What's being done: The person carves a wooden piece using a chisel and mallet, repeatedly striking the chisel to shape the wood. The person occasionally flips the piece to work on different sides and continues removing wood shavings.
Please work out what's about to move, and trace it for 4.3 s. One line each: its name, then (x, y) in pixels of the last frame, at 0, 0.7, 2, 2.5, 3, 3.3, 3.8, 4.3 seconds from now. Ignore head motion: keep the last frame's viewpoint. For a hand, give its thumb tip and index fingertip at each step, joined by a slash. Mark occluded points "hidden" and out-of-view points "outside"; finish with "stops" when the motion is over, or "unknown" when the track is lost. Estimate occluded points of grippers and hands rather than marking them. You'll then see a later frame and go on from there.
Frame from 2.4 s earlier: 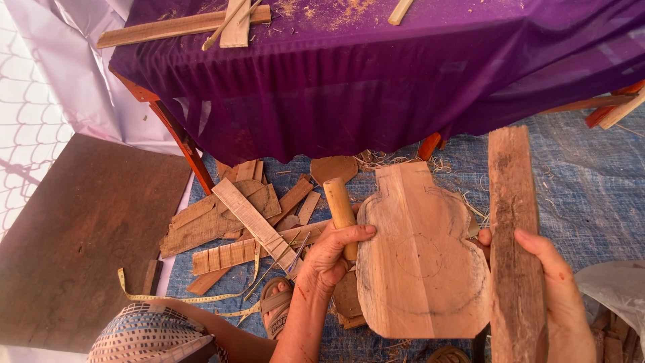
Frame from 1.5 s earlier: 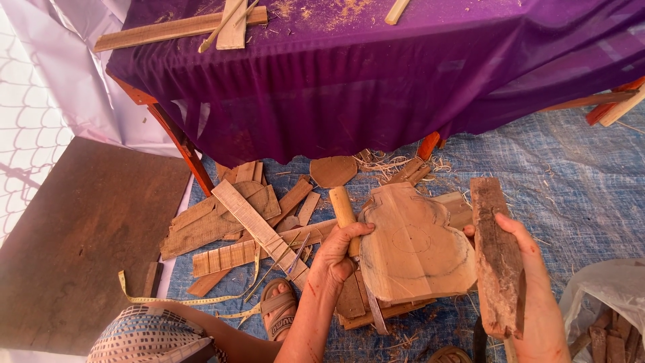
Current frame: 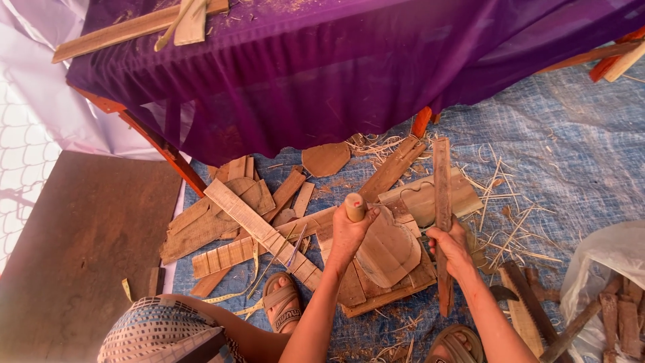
chisel with light wooden handle: (355, 214) (390, 207) (401, 209) stops
rough wooden stick mallet: (443, 224) (463, 230) (460, 232) (464, 215) (433, 202) (432, 203) (446, 192) (446, 194)
left hand: (384, 211)/(369, 213) (418, 206)/(401, 205) (421, 213)/(407, 213) stops
right hand: (427, 233)/(433, 221) (444, 233)/(449, 225) (441, 234)/(447, 227) (444, 225)/(454, 222) (433, 232)/(449, 203) (430, 236)/(451, 206) (433, 224)/(453, 189) (434, 223)/(448, 227)

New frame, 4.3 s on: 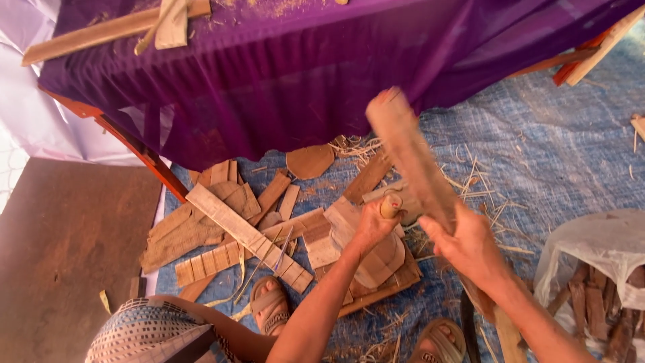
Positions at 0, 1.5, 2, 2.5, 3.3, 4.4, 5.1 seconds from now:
chisel with light wooden handle: (389, 210) (389, 214) (388, 214) (389, 214) (388, 217) (388, 225) (342, 259)
rough wooden stick mallet: (428, 194) (416, 203) (422, 187) (429, 206) (425, 191) (412, 232) (484, 222)
left hand: (404, 216)/(394, 213) (405, 220)/(396, 217) (401, 220)/(394, 217) (404, 220)/(395, 217) (400, 224)/(392, 219) (403, 227)/(395, 232) (352, 262)/(371, 240)
right hand: (418, 222)/(431, 226) (420, 237)/(428, 235) (410, 238)/(432, 246) (418, 241)/(436, 246) (411, 237)/(429, 241) (418, 256)/(424, 255) (465, 226)/(472, 240)

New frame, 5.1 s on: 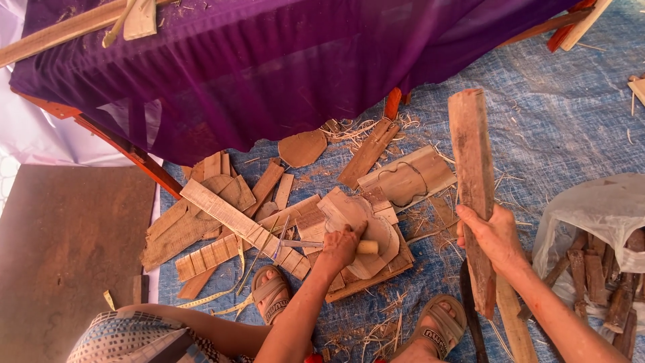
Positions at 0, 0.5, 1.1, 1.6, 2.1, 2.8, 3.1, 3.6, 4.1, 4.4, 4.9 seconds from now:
violin-shaped wooden workpiece: (363, 232) (361, 232) (360, 233) (381, 212) (399, 219) (411, 227) (396, 213) (353, 225) (352, 229) stops
chisel with light wooden handle: (338, 246) (338, 251) (319, 213) (309, 211) (284, 213) (280, 223) (293, 215) (304, 239) (301, 228) (301, 202) (345, 189)
rough wooden stick mallet: (476, 199) (450, 223) (422, 257) (457, 222) (575, 187) (589, 210) (533, 195) (409, 219) (455, 200) (461, 216) (452, 214)
left hand: (347, 248)/(366, 225) (346, 251)/(368, 238) (332, 215)/(326, 194) (332, 195)/(319, 194) (312, 198)/(305, 185) (311, 211)/(304, 197) (322, 199)/(313, 185) (317, 221)/(309, 220) (311, 224)/(296, 211) (319, 185)/(316, 188) (367, 181)/(352, 195)
right hand: (456, 205)/(464, 218) (431, 223)/(440, 237) (408, 248)/(411, 246) (444, 217)/(443, 219) (532, 226)/(536, 204) (557, 240)/(527, 228) (506, 213)/(496, 203) (398, 212)/(399, 212) (469, 185)/(441, 196) (456, 206)/(451, 200) (444, 200)/(447, 200)

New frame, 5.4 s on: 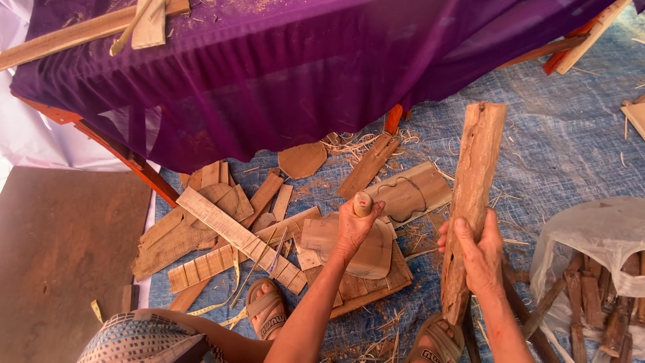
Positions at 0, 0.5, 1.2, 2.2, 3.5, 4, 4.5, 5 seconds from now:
chisel with light wooden handle: (361, 209) (365, 210) (367, 209) (368, 210) (366, 214) (372, 215) (440, 273) (419, 267)
rough wooden stick mallet: (471, 210) (468, 212) (462, 217) (452, 223) (451, 284) (464, 293) stops
left hand: (384, 205)/(370, 212) (387, 208)/(374, 214) (388, 207)/(374, 214) (388, 208)/(376, 214) (388, 213)/(379, 217) (393, 214)/(379, 219) (448, 282)/(456, 280) (428, 270)/(431, 270)
right hand: (460, 216)/(460, 211) (459, 217)/(458, 212) (454, 218)/(454, 213) (444, 221)/(445, 216) (449, 278)/(465, 266) outside unknown

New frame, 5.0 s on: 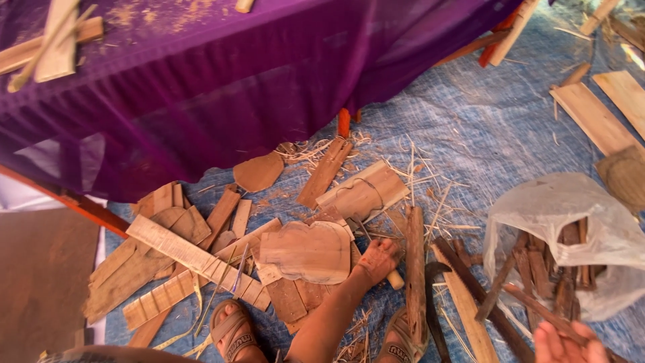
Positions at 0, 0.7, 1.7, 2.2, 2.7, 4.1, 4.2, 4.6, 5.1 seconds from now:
rough wooden stick mallet: (415, 277) (415, 277) (418, 271) (418, 271) (417, 272) (339, 191) (335, 185) (341, 202) (338, 209)
long chisel with dark handle: (559, 323) (517, 304) (304, 205) (302, 205) (303, 206) (309, 206) (309, 204) (311, 208) (310, 213)
left hand: (388, 260)/(392, 259) (419, 247)/(424, 219) (339, 198)/(323, 206) (336, 198)/(324, 203) (336, 197)/(325, 202) (343, 202)/(333, 204) stops
right hand: (591, 338)/(567, 325) (472, 290)/(452, 284) (416, 269)/(430, 268) (416, 272)/(430, 269) (408, 279)/(430, 273) (365, 224)/(374, 207) (364, 229)/(372, 212) (367, 230)/(377, 218) (364, 231)/(378, 220)

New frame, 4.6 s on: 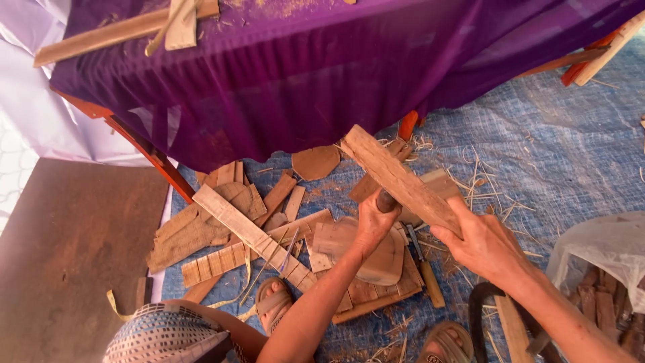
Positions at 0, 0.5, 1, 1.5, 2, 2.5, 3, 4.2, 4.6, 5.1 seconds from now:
rough wooden stick mallet: (423, 202) (420, 207) (431, 179) (423, 209) (418, 202) (485, 225) (529, 228) outside outside outside
long chisel with dark handle: (386, 203) (384, 206) (385, 206) (388, 211) (389, 211) (388, 212) (387, 213) (369, 211) stops
left hand: (403, 205)/(391, 205) (403, 208)/(392, 205) (401, 208)/(391, 209) (407, 213)/(397, 212) (407, 212)/(397, 211) (402, 212)/(393, 213) (402, 212)/(393, 214) (388, 213)/(380, 213) stops
right hand: (436, 234)/(448, 224) (434, 235)/(449, 226) (440, 234)/(455, 219) (437, 241)/(447, 232) (440, 241)/(454, 232) (490, 215)/(466, 223) (534, 224)/(498, 222) outside outside outside

